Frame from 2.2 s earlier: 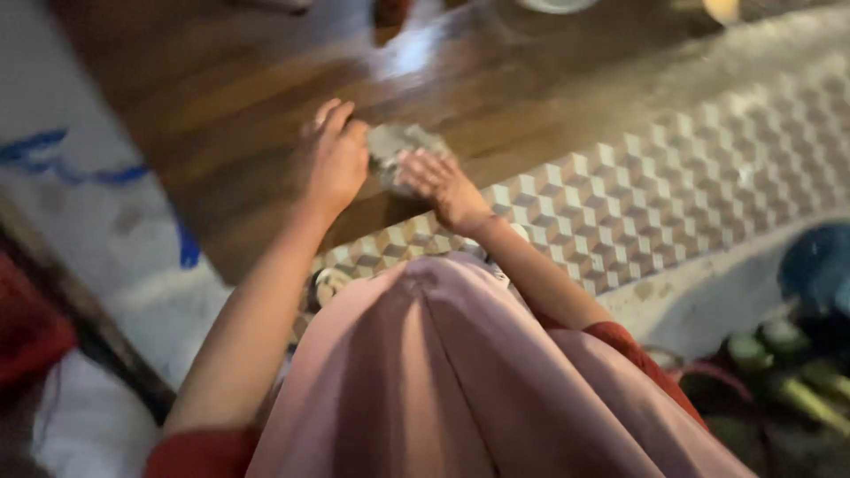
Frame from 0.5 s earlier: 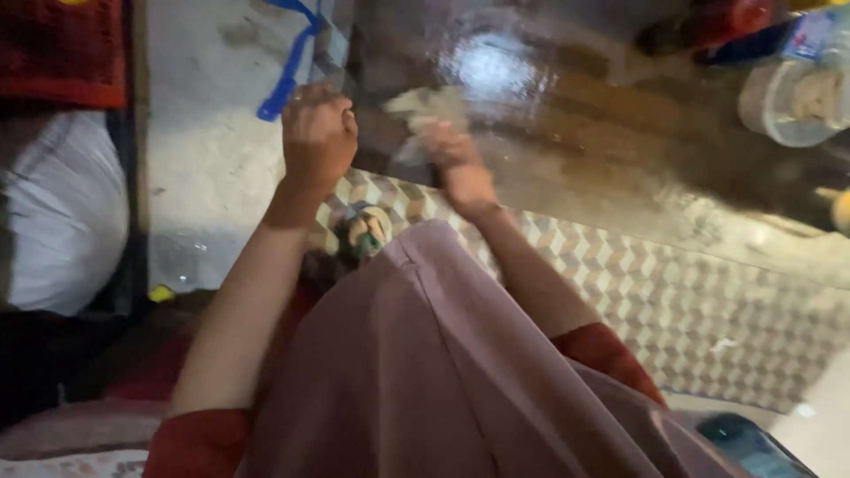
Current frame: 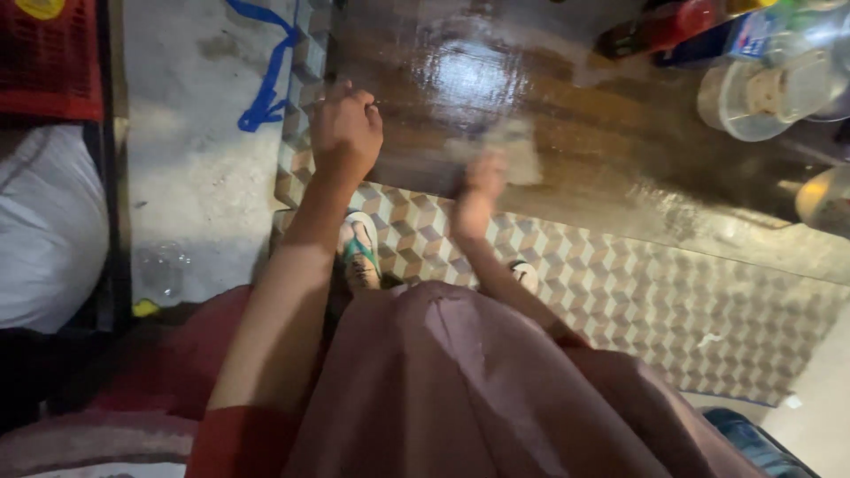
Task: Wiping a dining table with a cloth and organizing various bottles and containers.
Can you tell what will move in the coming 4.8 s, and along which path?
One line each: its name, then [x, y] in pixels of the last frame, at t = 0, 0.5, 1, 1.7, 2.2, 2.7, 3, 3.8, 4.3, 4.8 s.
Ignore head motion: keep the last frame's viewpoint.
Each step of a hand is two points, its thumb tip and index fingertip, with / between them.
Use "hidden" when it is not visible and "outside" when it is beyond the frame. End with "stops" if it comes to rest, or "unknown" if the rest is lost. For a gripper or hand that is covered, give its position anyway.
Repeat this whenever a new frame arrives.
grey wiping cloth: [505, 153] [591, 160] [437, 59] outside outside outside [500, 17] outside outside outside
left hand: [373, 105]/[371, 97] [366, 99]/[363, 93] [387, 10]/outside outside outside outside outside outside outside outside
right hand: [473, 189]/[482, 157] [560, 195]/[572, 168] [417, 108]/[410, 63] outside outside [418, 3]/outside [454, 35]/[485, 15] outside outside outside

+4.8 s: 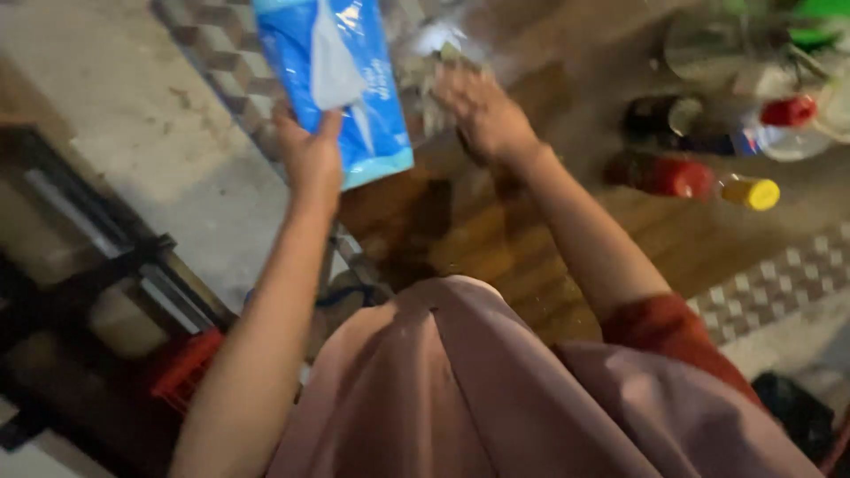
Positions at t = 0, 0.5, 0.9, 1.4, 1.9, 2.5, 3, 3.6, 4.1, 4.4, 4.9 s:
grey wiping cloth: [442, 82] [596, 58] [558, 177] [617, 222] [590, 218] [658, 216] [654, 225] [636, 186] [722, 190] [578, 170] [789, 255]
blue tissue pack: [335, 82] [341, 52] [482, 67] [469, 89] [446, 111] [509, 152] [524, 160] stops
red sauce bottle with yellow cap: [687, 179] [687, 179] [687, 179] [687, 179] [687, 179] [687, 179] [671, 184] [608, 206] [578, 258] [573, 274] [597, 225]
left hand: [337, 110]/[309, 96] [348, 80]/[317, 68] [467, 95]/[440, 78] [450, 122]/[421, 101] [434, 132]/[408, 109] [477, 152]/[466, 108] [652, 185]/[645, 156] [569, 201]/[579, 179] [532, 255]/[550, 230] [529, 264]/[548, 239] [549, 220]/[567, 197]
right hand: [468, 121]/[449, 82] [558, 105]/[581, 64] [543, 231]/[545, 189] [559, 240]/[594, 221] [553, 245]/[584, 218] [610, 238]/[643, 217] [624, 259]/[639, 225] [599, 223]/[612, 188] [681, 219]/[689, 188] [574, 194]/[565, 172] [762, 260]/[780, 233]

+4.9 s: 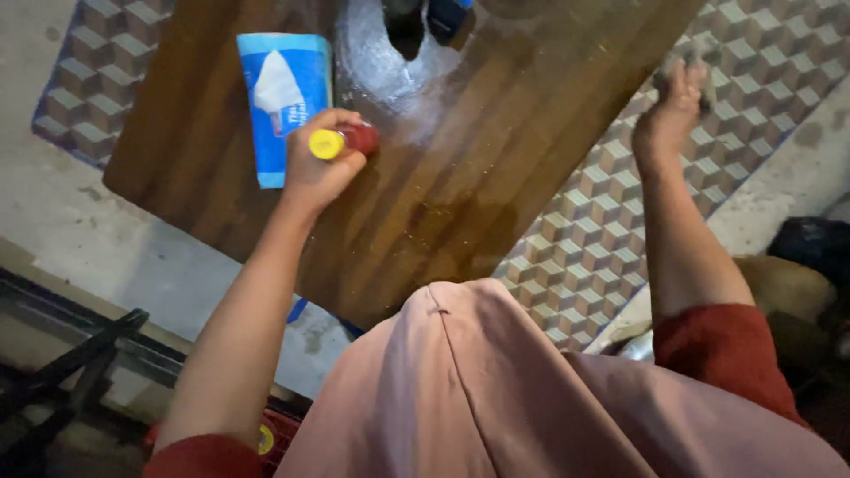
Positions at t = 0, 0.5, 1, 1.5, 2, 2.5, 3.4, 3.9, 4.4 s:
grey wiping cloth: [685, 82] [587, 84] [564, 122] [570, 83] outside [624, 18] hidden hidden hidden
small blue medicine box: [450, 13] [450, 13] [450, 13] [450, 13] [450, 1] outside [579, 74] [593, 111] [589, 129]
left hand: [357, 156]/[358, 127] [356, 146]/[351, 114] [290, 124]/[291, 114] [452, 27]/outside [446, 29]/[434, 11] [462, 24]/outside [591, 117]/[551, 54] [550, 113]/[529, 121] [561, 132]/[526, 135]
right hand: [660, 101]/[667, 64] [574, 118]/[573, 95] [579, 107]/[564, 100] [594, 69]/[576, 70] outside outside [603, 105]/[563, 19] [628, 137]/[560, 33] [613, 156]/[567, 64]

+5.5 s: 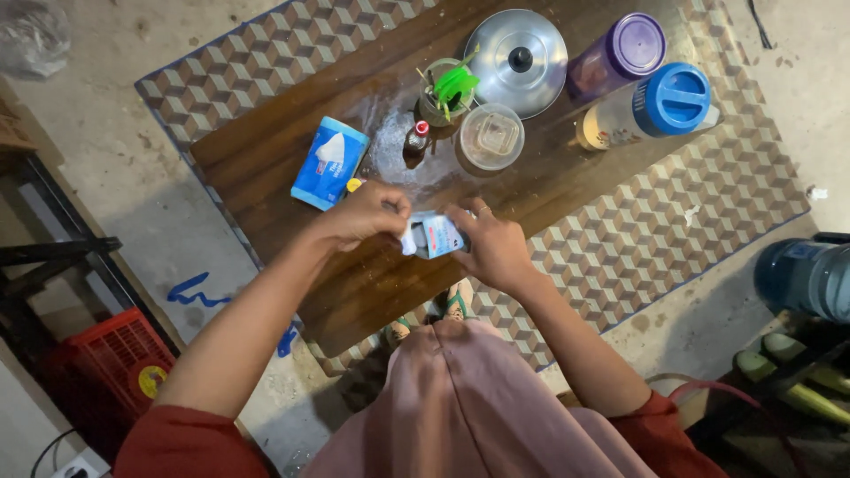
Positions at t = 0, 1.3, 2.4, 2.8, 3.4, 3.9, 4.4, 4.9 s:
grey wiping cloth: hidden [448, 247] hidden hidden [476, 222] hidden hidden hidden
small blue medicine box: [436, 236] [455, 201] [455, 214] [468, 184] [469, 179] [463, 186] [456, 192] [459, 197]
small clear measuring cup: hidden hidden hidden hidden [421, 197] [441, 189] [444, 193] [452, 199]
left hand: [402, 228]/[399, 224] [431, 192]/[430, 189] [448, 196]/[452, 189] [448, 218]/[457, 205] [441, 212]/[448, 181] [457, 202]/[444, 169] [453, 206]/[442, 174] [453, 208]/[453, 183]
right hand: [457, 254]/[452, 208] [440, 225]/[459, 186] [468, 231]/[467, 188] [469, 211]/[484, 162] [472, 204]/[495, 159] [465, 208]/[484, 166] [468, 214]/[479, 170] [464, 215]/[481, 175]

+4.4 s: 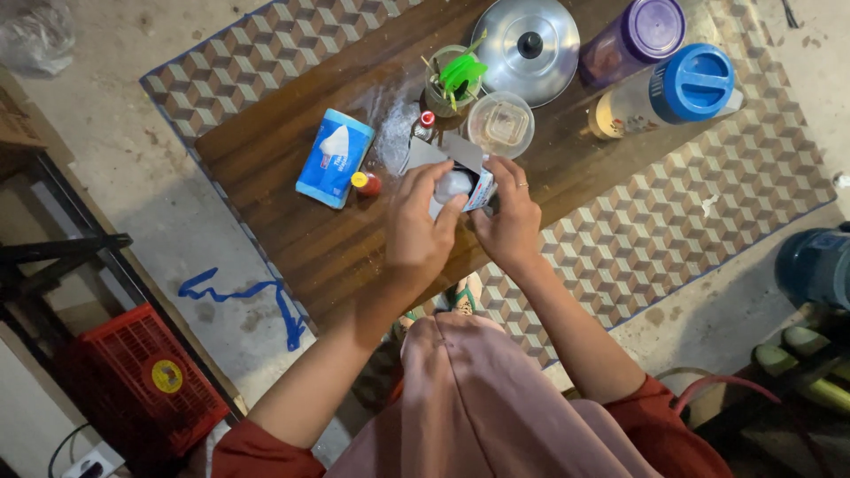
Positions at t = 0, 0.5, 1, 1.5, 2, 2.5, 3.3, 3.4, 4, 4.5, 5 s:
grey wiping cloth: hidden hidden [463, 246] hidden hidden hidden hidden hidden hidden [512, 248] [528, 211]
small blue medicine box: [465, 185] [467, 190] [473, 186] [458, 193] [447, 203] [450, 194] [450, 201] [456, 199] [470, 214] [467, 218] [359, 230]
small clear measuring cup: [453, 186] [461, 192] [419, 197] hidden hidden hidden hidden hidden hidden hidden hidden
left hand: [462, 199]/[451, 167] [462, 201]/[462, 175] [425, 184]/[418, 159] [453, 203]/[412, 132] [437, 210]/[451, 169] [448, 212]/[461, 173] [455, 202]/[448, 184] [465, 206]/[455, 183] [474, 233]/[470, 199] [461, 228]/[443, 194] [367, 229]/[339, 223]
right hand: [478, 207]/[489, 162] [473, 208]/[491, 166] [463, 210]/[491, 168] [444, 222]/[498, 153] [447, 230]/[464, 177] [446, 218]/[464, 170] [446, 233]/[465, 183] [454, 230]/[473, 182] [463, 240]/[481, 198] [506, 242]/[523, 215] [535, 197]/[531, 198]

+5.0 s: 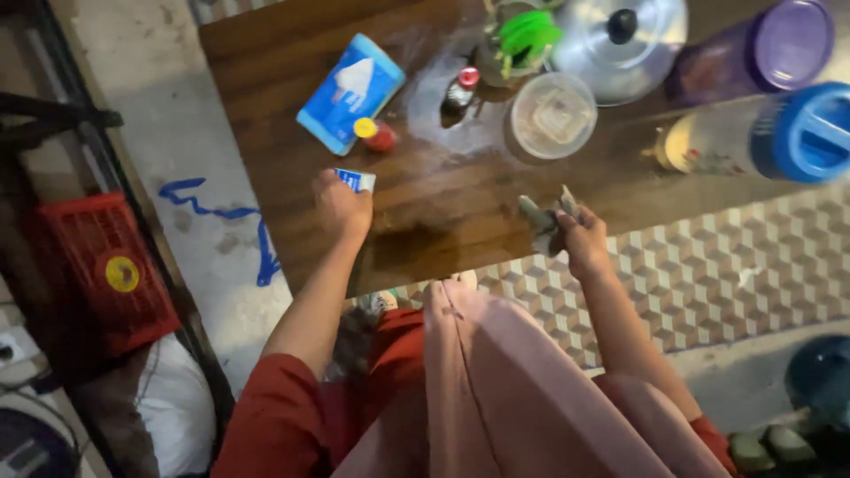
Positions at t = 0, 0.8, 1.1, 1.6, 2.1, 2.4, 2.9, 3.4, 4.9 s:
grey wiping cloth: [549, 222] [509, 198] [503, 195] [504, 187] [498, 186] [508, 198] [525, 202] [537, 195] [575, 213]
blue tissue pack: [349, 94] [349, 94] [363, 83] [364, 88] [282, 123] [275, 121] stops
red sauce bottle with yellow cap: [376, 135] [376, 135] [376, 135] [376, 135] [376, 135] [376, 135] [322, 128] stops
small blue medicine box: [353, 183] [311, 179] stops
left hand: [366, 185]/[337, 169] [341, 170]/[275, 147] [371, 142]/[335, 75] [352, 139]/[330, 82] [290, 163]/[253, 129] [392, 156]/[374, 98] [331, 124]/[318, 114] [430, 127]/[416, 105] [506, 60]/[496, 61]
right hand: [562, 209]/[557, 208] [527, 186]/[524, 180] [521, 186]/[518, 182] [521, 179]/[516, 177] [515, 176]/[512, 171] [525, 189]/[520, 185] [543, 193]/[540, 188] [547, 195]/[543, 191] [587, 216]/[582, 214]

